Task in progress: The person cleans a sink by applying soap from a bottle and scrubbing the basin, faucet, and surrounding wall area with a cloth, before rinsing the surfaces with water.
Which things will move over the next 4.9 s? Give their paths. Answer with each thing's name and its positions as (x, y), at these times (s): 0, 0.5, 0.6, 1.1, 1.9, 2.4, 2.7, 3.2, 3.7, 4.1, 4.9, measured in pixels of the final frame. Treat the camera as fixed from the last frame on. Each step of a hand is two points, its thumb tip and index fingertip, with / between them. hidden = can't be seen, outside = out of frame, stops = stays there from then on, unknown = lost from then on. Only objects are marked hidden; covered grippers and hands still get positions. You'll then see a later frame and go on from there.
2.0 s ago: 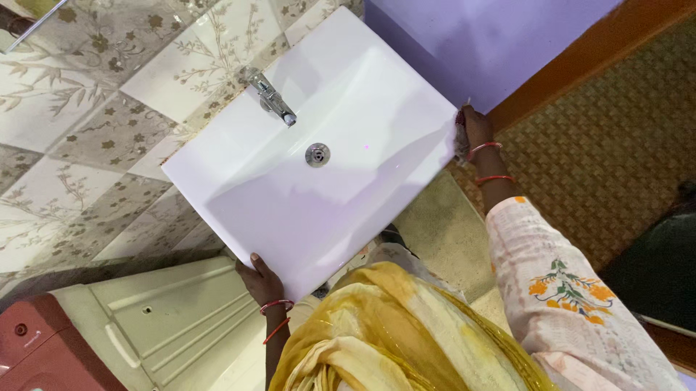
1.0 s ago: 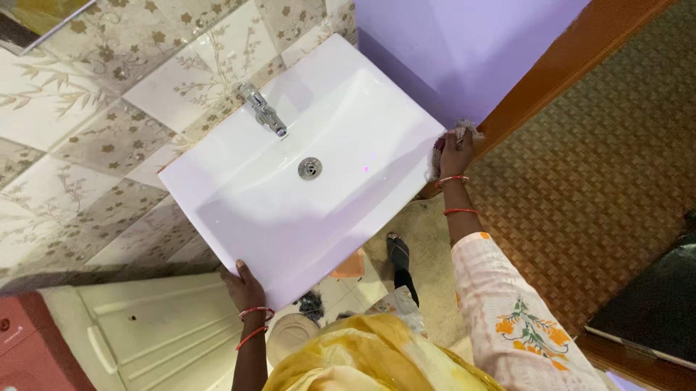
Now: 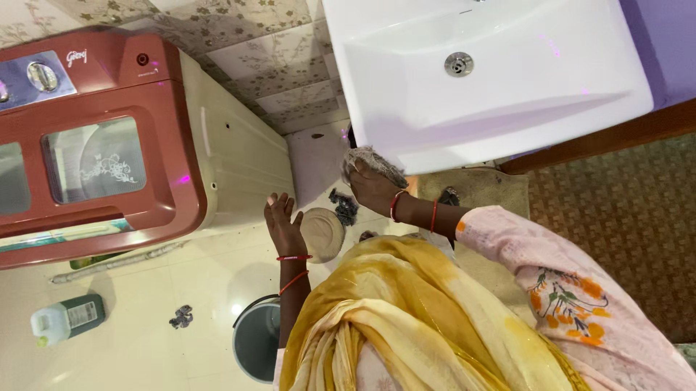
grey-brown cleaning cloth: (373, 165) (493, 150) (514, 141) (375, 160) (311, 24) (347, 138) (327, 52) outside (348, 5) (434, 13) outside
left hand: (271, 200)/(274, 195) (254, 240)/(264, 232) (257, 240)/(267, 233) (263, 251)/(273, 240) (331, 176)/(331, 169) (297, 152)/(299, 147) (330, 144)/(318, 137) (344, 138)/(322, 129) (354, 136)/(333, 128) (357, 140)/(334, 132) (362, 142)/(340, 135)
right hand: (366, 186)/(358, 174) (491, 175)/(461, 168) (515, 157)/(485, 161) (396, 184)/(395, 185) (316, 55)/(321, 49) (351, 168)/(356, 162) (327, 88)/(332, 82) (391, 8)/outside (345, 38)/(344, 17) (443, 49)/(437, 21) outside

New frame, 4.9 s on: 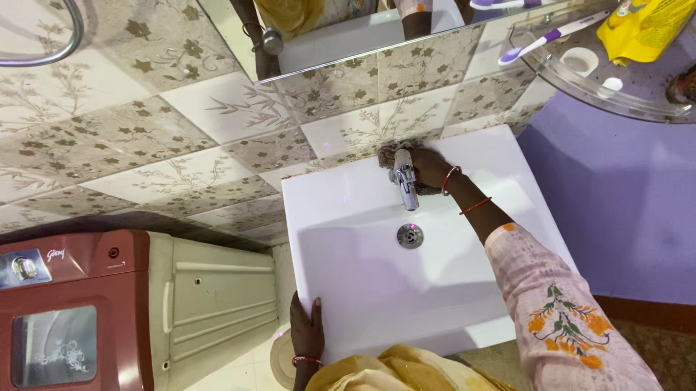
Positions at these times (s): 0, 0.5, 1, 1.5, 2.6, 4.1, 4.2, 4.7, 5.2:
grey-brown cleaning cloth: (396, 155) (412, 146) (506, 159) (550, 295) (518, 188) (512, 270) (544, 269) (501, 278) (350, 279)
left hand: (317, 300)/(298, 291) (316, 299)/(297, 290) (314, 295)/(295, 286) (305, 292)/(285, 282) (311, 288)/(290, 280) (306, 302)/(293, 287) (305, 306)/(290, 290) (307, 308)/(295, 295) (261, 348)/(249, 339)
right hand: (405, 170)/(393, 159) (419, 165)/(408, 150) (505, 155)/(516, 139) (559, 269)/(548, 279) (519, 176)/(515, 188) (529, 264)/(517, 268) (552, 258)/(550, 263) (456, 278)/(482, 270) (331, 316)/(328, 293)

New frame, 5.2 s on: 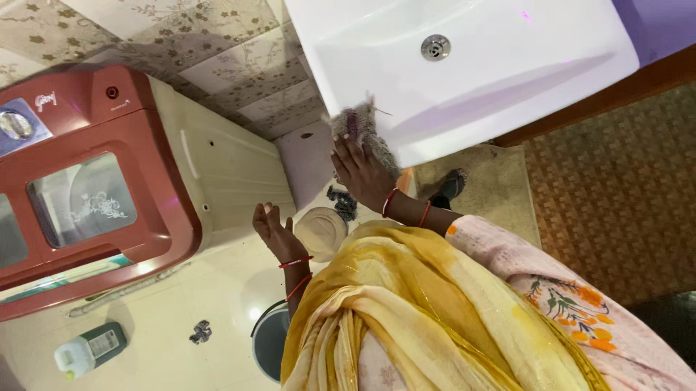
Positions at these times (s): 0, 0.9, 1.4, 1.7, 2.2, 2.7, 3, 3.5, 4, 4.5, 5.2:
grey-brown cleaning cloth: (361, 133) (492, 106) (312, 128) (308, 136) (473, 117) (438, 121) (318, 178) (271, 84) (254, 15) outside (291, 139)
left hand: (274, 207)/(261, 203) (284, 249)/(278, 248) (329, 322)/(324, 322) (334, 333)/(331, 332) (327, 303)/(322, 302) (335, 270)/(330, 269) (321, 252)/(310, 250) (304, 172)/(284, 172) (300, 156)/(292, 149) (299, 158)/(292, 152) (256, 181)/(248, 181)
right hand: (343, 175)/(339, 149) (495, 139)/(474, 123) (323, 165)/(299, 156) (326, 164)/(322, 160) (482, 133)/(479, 127) (464, 136)/(455, 139) (352, 182)/(352, 182) (285, 118)/(290, 105) (273, 45)/(261, 28) (325, 23)/outside (307, 185)/(286, 168)

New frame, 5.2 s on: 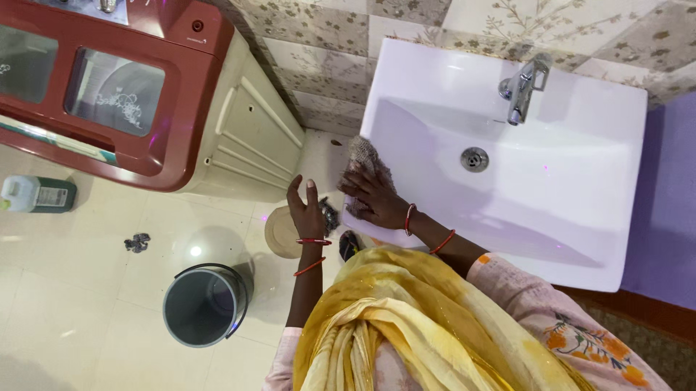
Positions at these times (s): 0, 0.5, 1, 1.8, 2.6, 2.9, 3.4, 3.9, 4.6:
grey-brown cleaning cloth: (363, 163) (379, 129) (578, 174) (407, 212) (389, 204) (505, 244) (536, 166) (437, 144) (588, 100)
left hand: (312, 182)/(301, 176) (342, 191)/(327, 177) (348, 190)/(342, 174) (331, 186)/(324, 176) (319, 200)/(314, 191) (338, 193)/(330, 184) (356, 183)/(347, 165) (358, 183)/(348, 165) (363, 187)/(354, 168)
right hand: (353, 210)/(344, 186) (362, 176)/(363, 144) (529, 197)/(541, 173) (399, 236)/(388, 223) (383, 232)/(364, 215) (488, 257)/(470, 242) (498, 186)/(497, 163) (418, 170)/(419, 152) (562, 121)/(559, 102)

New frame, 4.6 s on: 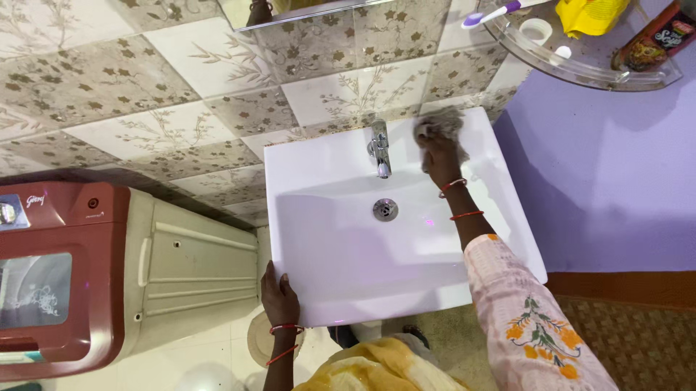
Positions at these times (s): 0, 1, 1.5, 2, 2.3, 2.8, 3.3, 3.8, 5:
grey-brown cleaning cloth: (439, 130) (507, 229) (517, 216) (475, 181) (360, 206) (416, 242) (394, 238) (412, 232) (383, 213)
left hand: (284, 274)/(270, 261) (279, 268)/(265, 257) (275, 282)/(261, 274) (167, 352)/(161, 350) (164, 326)/(159, 317) (250, 241)/(249, 227) (403, 157)/(382, 126) (401, 147)/(388, 120) (405, 148)/(377, 130)
right hand: (430, 152)/(420, 139) (506, 219)/(515, 210) (499, 221)/(517, 196) (432, 189)/(444, 164) (331, 220)/(335, 196) (415, 266)/(408, 250) (408, 274)/(389, 239) (410, 221)/(406, 211) (386, 190)/(381, 190)

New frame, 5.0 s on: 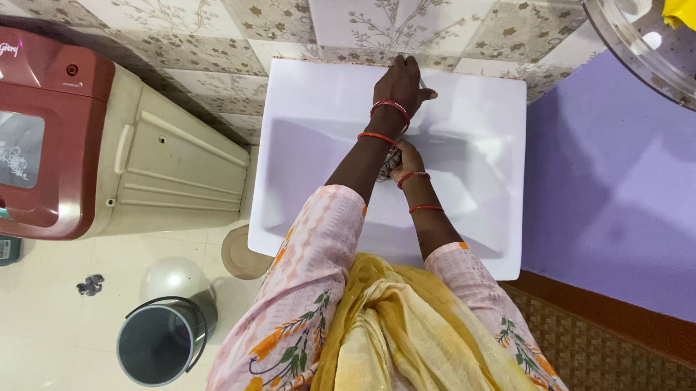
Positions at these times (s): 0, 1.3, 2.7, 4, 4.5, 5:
grey-brown cleaning cloth: (389, 163) (389, 170) (389, 174) (388, 179) (388, 171) (387, 165)
right hand: (399, 139)/(394, 138) (393, 162)/(395, 157) (392, 167)/(393, 161) (392, 148)/(394, 151) (391, 158)/(396, 156) (375, 173)/(380, 155)

